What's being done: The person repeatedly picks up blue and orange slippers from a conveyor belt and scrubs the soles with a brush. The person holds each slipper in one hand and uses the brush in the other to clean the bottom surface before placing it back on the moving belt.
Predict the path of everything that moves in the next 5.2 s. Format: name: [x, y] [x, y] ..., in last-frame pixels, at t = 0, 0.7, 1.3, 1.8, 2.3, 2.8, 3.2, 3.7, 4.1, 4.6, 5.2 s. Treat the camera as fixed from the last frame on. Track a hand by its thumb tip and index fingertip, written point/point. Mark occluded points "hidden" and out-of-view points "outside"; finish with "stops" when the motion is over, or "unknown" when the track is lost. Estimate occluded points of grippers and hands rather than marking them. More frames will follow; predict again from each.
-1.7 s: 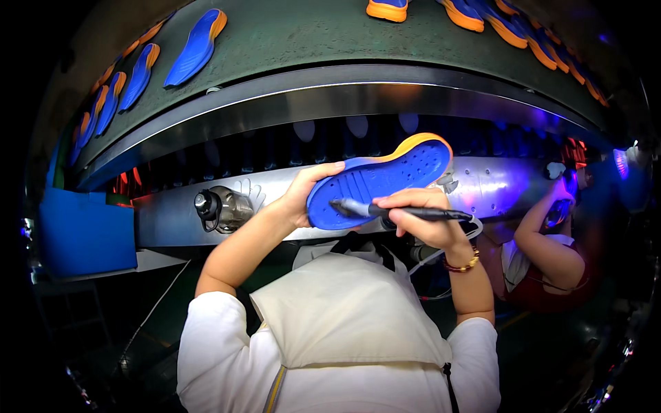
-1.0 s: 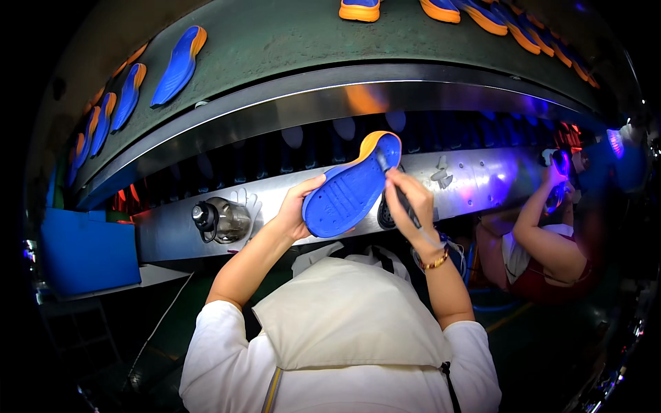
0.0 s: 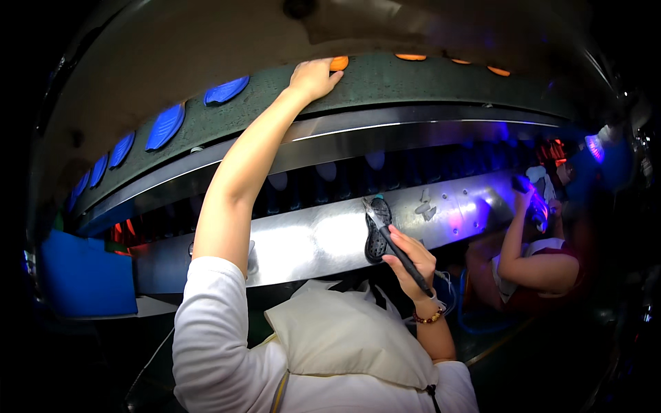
black-handled brush: [396, 246] [423, 226] [368, 198] [372, 218] [370, 257] [377, 254] [371, 225] [382, 263] [396, 242] [398, 253] [363, 280]
blue and orange slipper sole: [337, 63] [302, 161] [341, 232] [325, 229] [306, 204] [290, 181] [323, 153] [365, 205] [351, 226] [331, 216] [310, 208]
left hand: [339, 72]/[332, 56] [291, 215]/[308, 188] [303, 210]/[356, 204] [286, 203]/[343, 209] [258, 194]/[327, 184] [236, 181]/[308, 159] [272, 196]/[335, 175] [317, 200]/[348, 203] [321, 209]/[351, 216] [283, 195]/[311, 207] [259, 184]/[314, 174]
right hand: [383, 256]/[393, 235] [424, 233]/[419, 214] [351, 198]/[348, 191] [359, 224]/[355, 213] [360, 264]/[351, 253] [365, 264]/[359, 252] [374, 232]/[367, 220] [374, 278]/[362, 268] [389, 256]/[378, 244] [390, 265]/[381, 252] [354, 279]/[349, 273]

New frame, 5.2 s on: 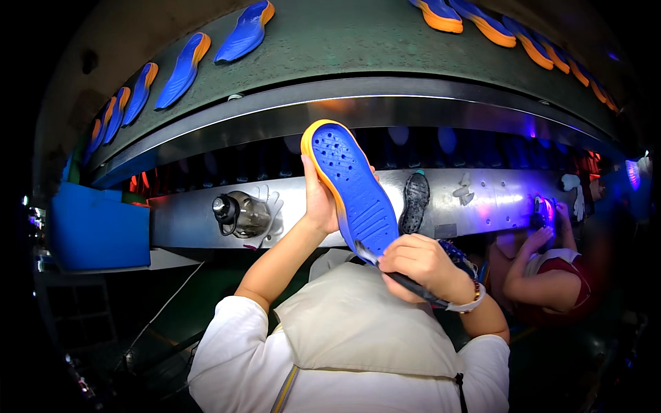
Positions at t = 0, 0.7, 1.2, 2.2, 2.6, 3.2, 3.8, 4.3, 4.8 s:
black-handled brush: [401, 277] [416, 243] [418, 215] [415, 247] [425, 221] [410, 171] [459, 229] [472, 242] [480, 188]
blue and orange slipper sole: [353, 190] [326, 162] [355, 115] [387, 202] [373, 204] [375, 191] [310, 25] stops
blue and orange slipper sole: [438, 14] [438, 14] [438, 14] [438, 14] [438, 14] [438, 14] [427, 32] [422, 40] [369, 99]
left hand: [296, 155]/[360, 150] [252, 128]/[335, 111] [306, 142]/[359, 126] [368, 174]/[384, 187] [360, 182]/[369, 195] [349, 174]/[373, 182] [294, 43]/[315, 50] [422, 37]/[409, 28] [342, 158]/[352, 133]
right hand: [391, 272]/[388, 268] [410, 254]/[405, 241] [412, 228]/[412, 207] [403, 258]/[391, 248] [416, 231]/[407, 220] [417, 187]/[418, 179] [467, 230]/[462, 220] [468, 247]/[472, 232] [478, 192]/[477, 176]

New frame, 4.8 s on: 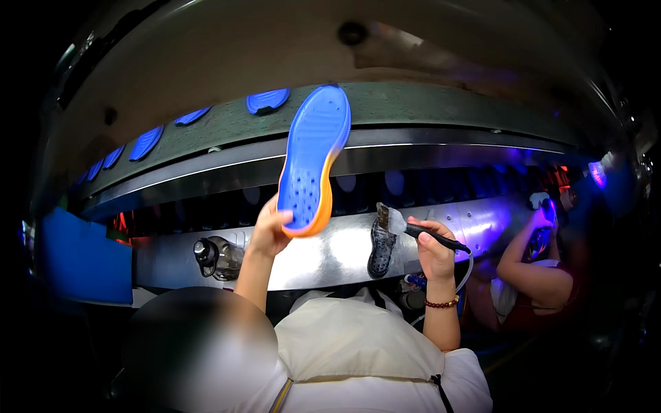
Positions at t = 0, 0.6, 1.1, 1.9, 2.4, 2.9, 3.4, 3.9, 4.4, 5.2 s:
black-handled brush: [422, 232] [372, 201] [362, 272] [362, 252] [380, 248] [363, 243] [373, 280] [376, 266] [381, 268] [348, 274]
blue and orange slipper sole: [313, 160] [334, 242] [308, 237] [300, 207] [291, 191] [330, 183] [353, 233] [332, 244] [298, 219] [300, 220]
left hand: [291, 215]/[300, 189] [296, 221]/[354, 224] [271, 217]/[328, 221] [253, 203]/[319, 192] [237, 188]/[309, 170] [284, 203]/[331, 193] [317, 222]/[343, 224] [302, 226]/[323, 235] [254, 191]/[303, 200] [254, 191]/[312, 185]
right hand: [421, 236]/[419, 222] [360, 199]/[359, 190] [352, 281]/[345, 270] [353, 261]/[345, 248] [368, 259]/[364, 247] [362, 244]/[355, 236] [364, 294]/[352, 285] [371, 277]/[360, 268] [371, 277]/[365, 264] [332, 275]/[326, 266]

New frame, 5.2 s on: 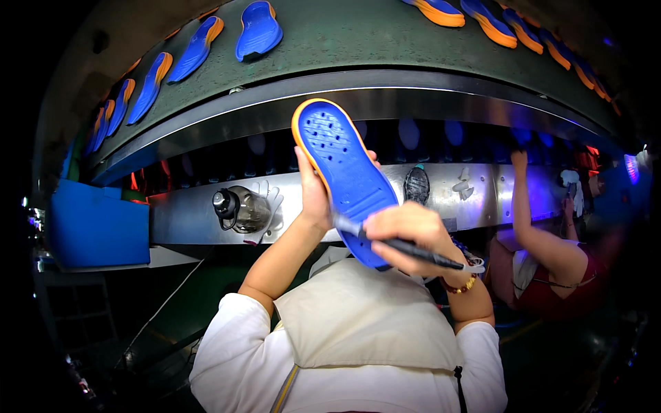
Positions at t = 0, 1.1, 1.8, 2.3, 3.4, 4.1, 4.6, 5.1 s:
black-handled brush: [399, 244] [408, 230] [406, 240] [429, 216] [407, 207] [446, 201] [455, 209] [479, 227]
blue and orange slipper sole: [347, 181] [367, 119] [402, 182] [382, 202] [384, 169] [352, 87] [325, 24] [325, 24]
blue and orange slipper sole: [437, 11] [437, 11] [437, 11] [437, 11] [437, 11] [437, 11] [437, 11] [467, 29]
left hand: [292, 147]/[360, 140] [323, 140]/[364, 121] [362, 155]/[389, 169] [359, 174]/[371, 194] [343, 162]/[371, 162] [287, 87]/[336, 81] [399, 21]/[404, 26] [429, 33]/[421, 30]
right hand: [380, 243]/[375, 233] [397, 235]/[391, 219] [391, 250]/[383, 239] [420, 232]/[408, 221] [398, 201]/[394, 193] [436, 211]/[440, 197] [442, 213]/[453, 195] [475, 231]/[475, 216]

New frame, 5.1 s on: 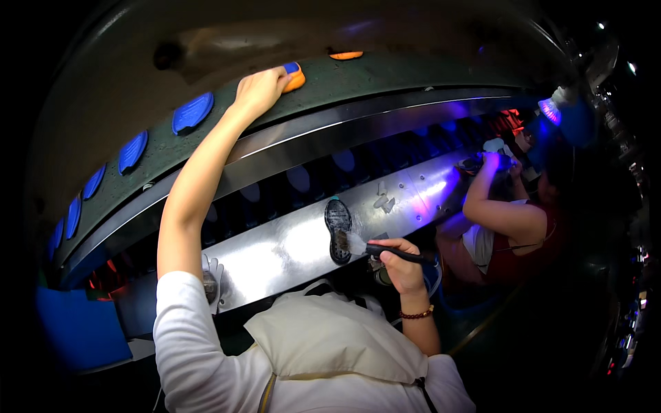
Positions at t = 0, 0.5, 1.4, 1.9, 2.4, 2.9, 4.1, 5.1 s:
black-handled brush: [384, 251] [397, 214] [317, 267] [331, 268] [330, 262] [345, 252] [344, 272] [341, 237]
blue and orange slipper sole: [291, 76] [254, 172] [273, 241] [289, 252] [251, 232] [235, 221] [306, 255] [283, 247]
left hand: [290, 77]/[283, 75] [254, 233]/[262, 194] [237, 231]/[287, 215] [243, 228]/[296, 212] [205, 232]/[273, 201] [188, 223]/[253, 186] [279, 239]/[308, 241] [240, 218]/[289, 203]
right hand: [382, 256]/[378, 242] [402, 218]/[394, 205] [307, 268]/[302, 260] [323, 276]/[311, 266] [329, 274]/[318, 264] [338, 268]/[328, 256] [343, 285]/[328, 278] [329, 246]/[322, 236]

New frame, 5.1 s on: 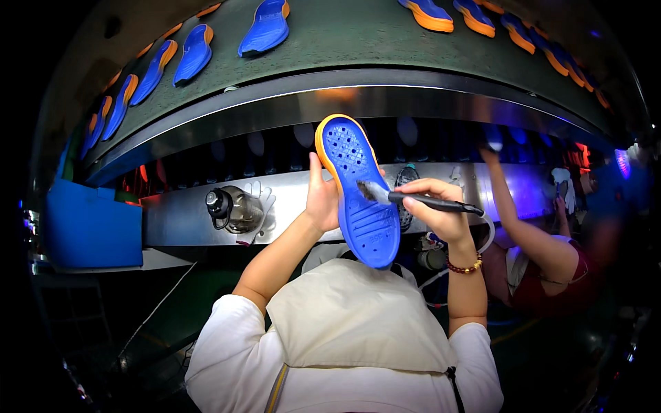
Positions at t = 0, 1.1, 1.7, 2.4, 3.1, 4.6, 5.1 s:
black-handled brush: [419, 200] [407, 215] [413, 203] [404, 245] [430, 210] [451, 210] [455, 223]
blue and orange slipper sole: [359, 191] [339, 142] [358, 124] [398, 185] [371, 198] [342, 61] [317, 39]
left hand: [315, 151]/[371, 152] [284, 133]/[345, 119] [308, 136]/[354, 128] [361, 154]/[387, 169] [353, 172]/[361, 186] [300, 54]/[341, 54] [421, 24]/[414, 16]
right hand: [404, 205]/[401, 193] [404, 221]/[399, 207] [398, 222]/[393, 206] [395, 252]/[383, 243] [419, 225]/[410, 213] [452, 210]/[447, 197] [450, 222]/[452, 210]

